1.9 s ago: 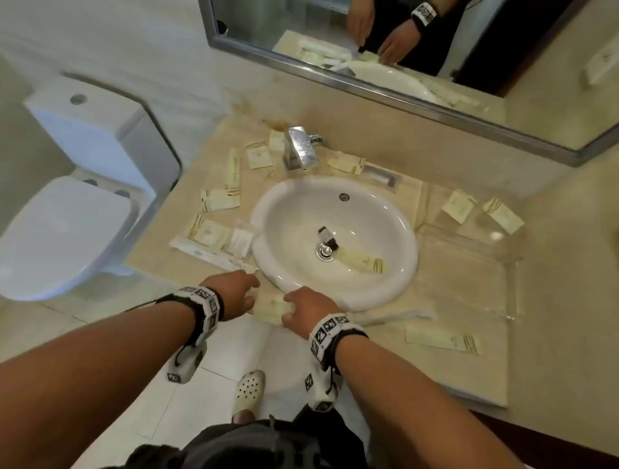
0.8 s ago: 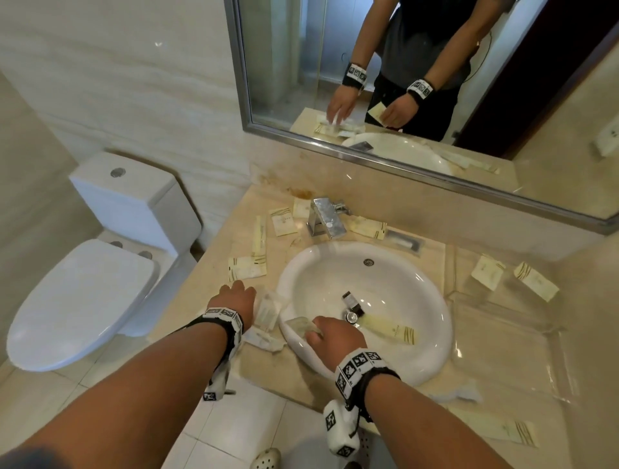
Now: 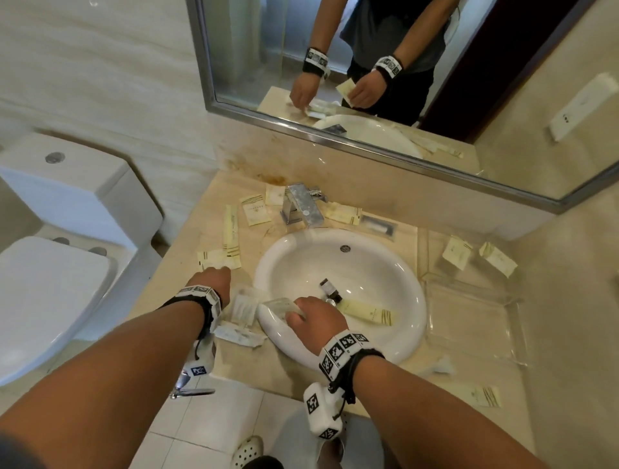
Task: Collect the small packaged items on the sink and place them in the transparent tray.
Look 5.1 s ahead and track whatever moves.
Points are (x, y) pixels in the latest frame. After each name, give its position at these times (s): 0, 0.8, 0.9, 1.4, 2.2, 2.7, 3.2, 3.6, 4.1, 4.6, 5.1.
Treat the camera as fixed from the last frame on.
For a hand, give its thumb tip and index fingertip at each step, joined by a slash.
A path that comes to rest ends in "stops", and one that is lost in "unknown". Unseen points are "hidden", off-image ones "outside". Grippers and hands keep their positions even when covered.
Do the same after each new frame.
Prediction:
cream striped sachet: (281, 308) (463, 307) (484, 312) (472, 313) (450, 303) (466, 305) (471, 303) (458, 302) stops
cream striped sachet: hidden (423, 273) (450, 277) (457, 292) (461, 277) (469, 284) (502, 317) (489, 316) (488, 314) (487, 314) (480, 309)
left hand: (220, 289)/(222, 278) (414, 268)/(411, 265) (429, 272)/(432, 274) (439, 280)/(441, 277) (444, 265)/(446, 265) (450, 272)/(457, 274) (472, 323)/(465, 315) (459, 331)/(456, 319) (453, 330)/(454, 315) (457, 330)/(453, 309) (467, 273)/(474, 256)
right hand: (292, 312)/(304, 322) (476, 316)/(467, 297) (496, 316)/(490, 301) (490, 313)/(476, 299) (453, 329)/(448, 304) (483, 303)/(486, 310) (513, 330)/(507, 316) (502, 332)/(487, 313) (482, 338)/(474, 312) (483, 338)/(474, 312) (501, 292)/(504, 266)

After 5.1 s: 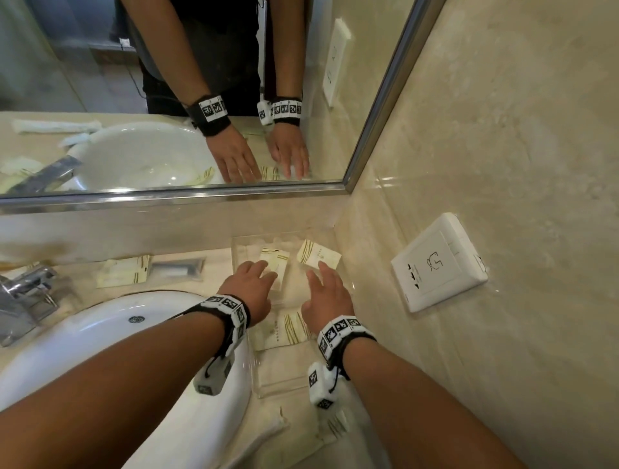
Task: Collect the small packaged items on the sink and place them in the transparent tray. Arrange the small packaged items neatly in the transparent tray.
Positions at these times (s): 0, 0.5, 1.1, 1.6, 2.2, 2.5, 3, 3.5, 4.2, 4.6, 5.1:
small cream striped packet: (274, 266) (271, 261) (272, 282) (272, 291) (288, 321) (288, 324) (292, 324) (287, 325) (288, 322) (288, 323) (277, 325)
small cream striped packet: (319, 256) (318, 255) (308, 282) (309, 289) (316, 300) (317, 311) (322, 319) (317, 322) (320, 319) (320, 319) (308, 316)
left hand: (267, 299)/(275, 271) (265, 303)/(279, 271) (278, 305)/(268, 288) (252, 303)/(259, 297) (267, 327)/(272, 325) (262, 333)/(271, 329) (271, 338)/(278, 330) (268, 338)/(277, 332) (275, 344)/(292, 326) (273, 338)/(287, 322) (248, 324)/(253, 297)
right hand: (313, 301)/(310, 268) (312, 291)/(311, 255) (314, 304)/(309, 271) (312, 304)/(308, 283) (319, 318)/(313, 298) (323, 325)/(316, 304) (319, 347)/(317, 322) (310, 351)/(308, 333) (313, 347)/(312, 323) (311, 350)/(313, 324) (317, 325)/(315, 290)

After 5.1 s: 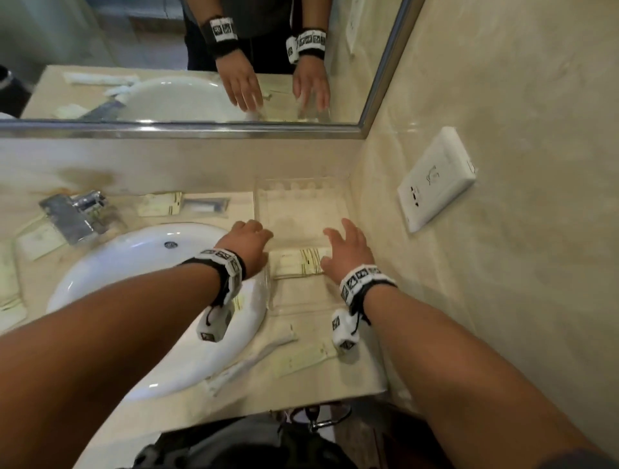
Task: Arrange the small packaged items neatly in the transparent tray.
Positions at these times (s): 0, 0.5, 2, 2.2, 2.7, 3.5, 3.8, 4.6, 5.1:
cream striped sachet: hidden hidden (72, 214) (72, 214) (72, 214) (77, 215) (58, 203) (101, 184) (268, 249)
cream striped sachet: (160, 204) (160, 204) (160, 204) (160, 204) (160, 204) (147, 217) (136, 209) (164, 235) (297, 278)
left hand: (266, 253)/(270, 231) (235, 274)/(237, 249) (47, 249)/(54, 241) (44, 249)/(48, 241) (47, 243)/(53, 227) (55, 232)/(64, 219) (31, 221)/(41, 202) (77, 196)/(74, 192) (248, 252)/(247, 248)
right hand: (327, 260)/(328, 230) (328, 271)/(323, 245) (162, 249)/(159, 229) (150, 233)/(147, 217) (149, 225)/(146, 209) (150, 213)/(147, 211) (146, 223)/(133, 215) (181, 248)/(173, 240) (312, 300)/(304, 286)

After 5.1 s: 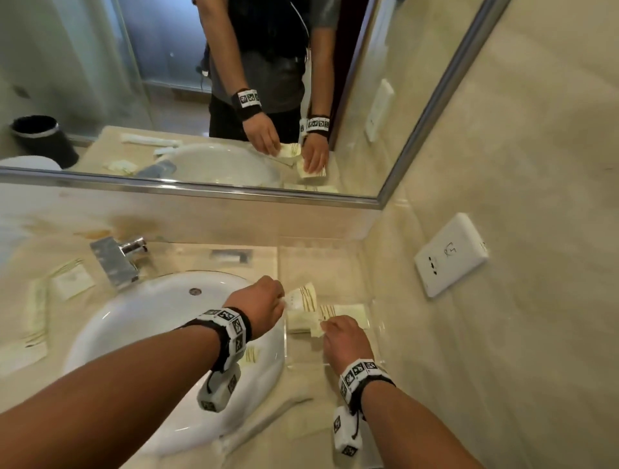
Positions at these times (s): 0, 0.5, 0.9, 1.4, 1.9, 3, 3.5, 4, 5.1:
cream striped sachet: (301, 298) (293, 285) (290, 286) (295, 291) (296, 299) (346, 313) (346, 310) (346, 312) (341, 312)
cream striped sachet: (318, 328) (310, 314) (297, 317) (300, 319) (299, 320) (305, 310) (304, 312) (304, 313) (309, 313)
left hand: (284, 299)/(281, 296) (277, 290)/(272, 286) (277, 290)/(271, 288) (283, 295)/(277, 293) (283, 300)/(278, 297) (327, 338)/(339, 320) (329, 345)/(340, 319) (327, 344)/(335, 319) (295, 317)/(294, 297)
right hand: (332, 351)/(325, 336) (317, 336)/(309, 322) (306, 338)/(301, 323) (304, 336)/(305, 323) (306, 324)/(308, 318) (359, 323)/(351, 331) (347, 320)/(362, 299) (340, 343)/(347, 311) (326, 322)/(333, 291)

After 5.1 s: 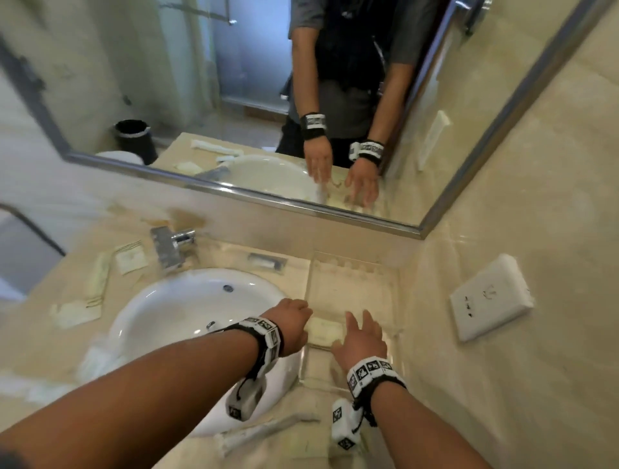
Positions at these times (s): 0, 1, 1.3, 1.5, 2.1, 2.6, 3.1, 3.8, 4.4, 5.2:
cream striped sachet: (77, 312) (77, 312) (77, 312) (77, 312) (77, 312) (72, 323) (72, 326) (114, 314) (259, 337) (318, 332)
cream striped sachet: (130, 257) (130, 257) (130, 257) (130, 257) (130, 257) (118, 261) (112, 276) (152, 299) (314, 354) (364, 340)
left hand: (304, 332)/(306, 311) outside outside outside/(3, 303) (39, 326)/(47, 304) (48, 323)/(54, 313) (53, 320)/(60, 310) (94, 316)/(94, 312) (239, 336)/(253, 323) (301, 323)/(309, 312)
right hand: (336, 343)/(348, 312) (119, 324)/(124, 301) (101, 320)/(106, 300) (95, 317)/(101, 300) (105, 282)/(107, 267) (109, 269)/(130, 256) (107, 282)/(120, 278) (139, 314)/(155, 296) (314, 353)/(333, 336) (364, 359)/(370, 356)

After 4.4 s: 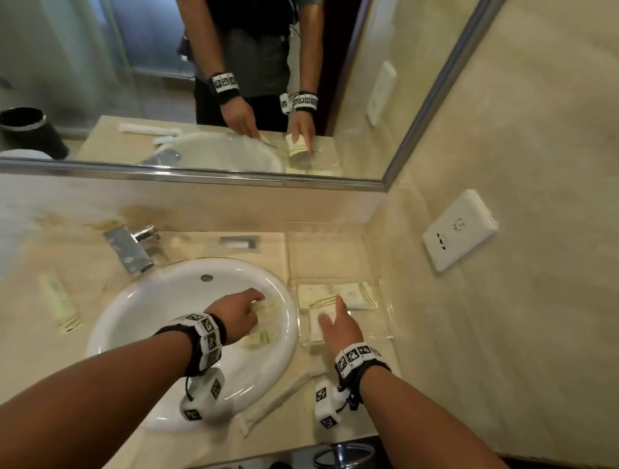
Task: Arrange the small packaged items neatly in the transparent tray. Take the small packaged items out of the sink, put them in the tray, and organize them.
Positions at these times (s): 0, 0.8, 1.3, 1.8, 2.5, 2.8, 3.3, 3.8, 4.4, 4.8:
cream striped sachet: (267, 310) (319, 295) (323, 295) (324, 296) (317, 296) (318, 296) (335, 294) stops
cream striped sachet: (322, 314) (361, 294) (361, 290) (362, 292) (356, 293) (355, 294) (365, 294) stops
clear packet with white contents: (94, 385) (94, 385) (94, 385) (94, 385) (94, 385) (94, 385) (94, 385) (94, 385) (94, 385) (77, 391)
left hand: (252, 312)/(261, 298) (305, 290)/(310, 279) (316, 288)/(311, 271) (320, 294)/(316, 279) (327, 329)/(328, 310) (327, 327)/(328, 311) (255, 306)/(259, 290) (43, 368)/(51, 356) outside (3, 376)/(11, 359)
right hand: (324, 314)/(336, 296) (365, 310)/(369, 307) (358, 304)/(358, 302) (368, 304)/(362, 311) (350, 316)/(349, 298) (352, 317)/(351, 298) (286, 306)/(281, 287) (152, 386)/(140, 366) (78, 389)/(80, 355) (88, 366)/(91, 362)

